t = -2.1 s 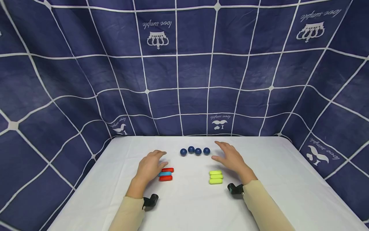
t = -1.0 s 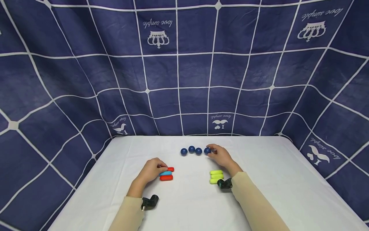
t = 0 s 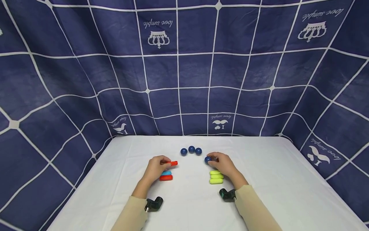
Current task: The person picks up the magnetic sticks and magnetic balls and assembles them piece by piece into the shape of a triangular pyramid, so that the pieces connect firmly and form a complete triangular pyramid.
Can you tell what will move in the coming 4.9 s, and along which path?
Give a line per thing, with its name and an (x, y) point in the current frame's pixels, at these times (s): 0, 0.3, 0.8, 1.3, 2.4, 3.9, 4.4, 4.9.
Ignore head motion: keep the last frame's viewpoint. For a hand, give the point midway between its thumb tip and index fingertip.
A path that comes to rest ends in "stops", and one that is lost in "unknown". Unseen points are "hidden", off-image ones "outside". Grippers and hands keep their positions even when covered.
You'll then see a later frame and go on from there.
red magnetic stick: (172, 164) (177, 163) (188, 163) stops
dark blue magnetic ball: (208, 160) (206, 161) (203, 163) (200, 164) (196, 162) stops
yellow-green magnetic stick: (215, 172) (215, 172) (215, 172) (215, 172) (215, 172) (207, 164) (205, 163) (203, 163)
left hand: (168, 166) (173, 164) (184, 165) (186, 166) stops
right hand: (206, 161) (205, 162) (200, 164) (197, 166) (209, 170) (205, 165) (202, 165) (200, 166)

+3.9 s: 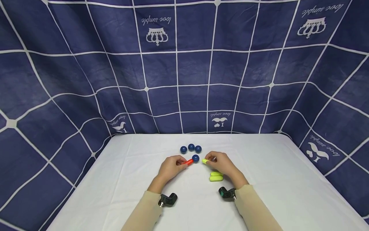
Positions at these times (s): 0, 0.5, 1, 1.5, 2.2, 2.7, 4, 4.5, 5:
red magnetic stick: (189, 162) (189, 163) (189, 163) (190, 165) (187, 172) stops
dark blue magnetic ball: (195, 158) (196, 158) (195, 158) (194, 159) (189, 162) stops
yellow-green magnetic stick: (206, 162) (204, 161) (202, 161) (202, 161) (197, 162) (195, 162) (194, 159) stops
right hand: (204, 163) (202, 163) (200, 163) (199, 164) (196, 163) (195, 159) (200, 153) stops

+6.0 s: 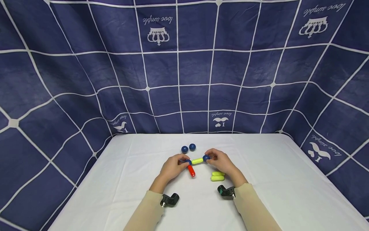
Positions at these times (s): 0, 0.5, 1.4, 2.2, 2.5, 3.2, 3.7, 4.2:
right hand: (204, 160) (204, 160) (205, 159) (199, 149) (194, 146) (191, 147) (192, 149) (191, 146)

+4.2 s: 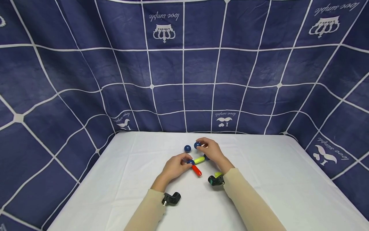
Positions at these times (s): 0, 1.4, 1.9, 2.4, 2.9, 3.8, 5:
dark blue magnetic ball: (197, 145) (207, 163) (207, 172) (205, 176) (205, 176) (209, 172) (209, 173)
right hand: (195, 145) (205, 164) (205, 175) (203, 179) (203, 179) (207, 175) (218, 178)

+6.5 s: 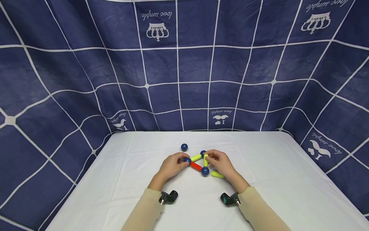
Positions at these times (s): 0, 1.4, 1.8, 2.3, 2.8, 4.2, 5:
dark blue magnetic ball: (204, 153) (204, 153) (203, 154) (203, 154) (205, 156) (207, 165) (206, 167)
dark blue magnetic ball: (205, 171) (205, 171) (205, 171) (205, 171) (202, 173) (193, 178) (189, 176)
yellow-green magnetic stick: (206, 160) (204, 162) (204, 162) (204, 162) (204, 164) (200, 171) (199, 172)
yellow-green magnetic stick: (217, 175) (217, 175) (217, 175) (217, 175) (217, 173) (207, 157) (209, 160)
left hand: (187, 162) (187, 162) (187, 162) (187, 162) (186, 161) (186, 161) (178, 154)
right hand: (203, 158) (204, 162) (205, 162) (208, 168) (213, 176) (206, 159) (206, 168)

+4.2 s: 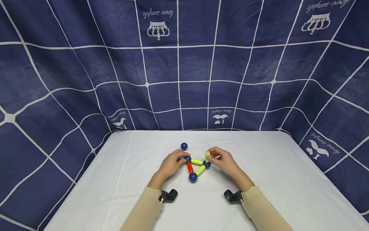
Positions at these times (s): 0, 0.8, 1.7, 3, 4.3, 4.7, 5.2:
light blue magnetic stick: hidden hidden (166, 168) (169, 164) (190, 148) (192, 148) (193, 149)
left hand: (186, 160) (178, 153) (170, 160) (166, 166) (188, 149) (191, 148) (191, 149)
right hand: (206, 158) (206, 167) stops

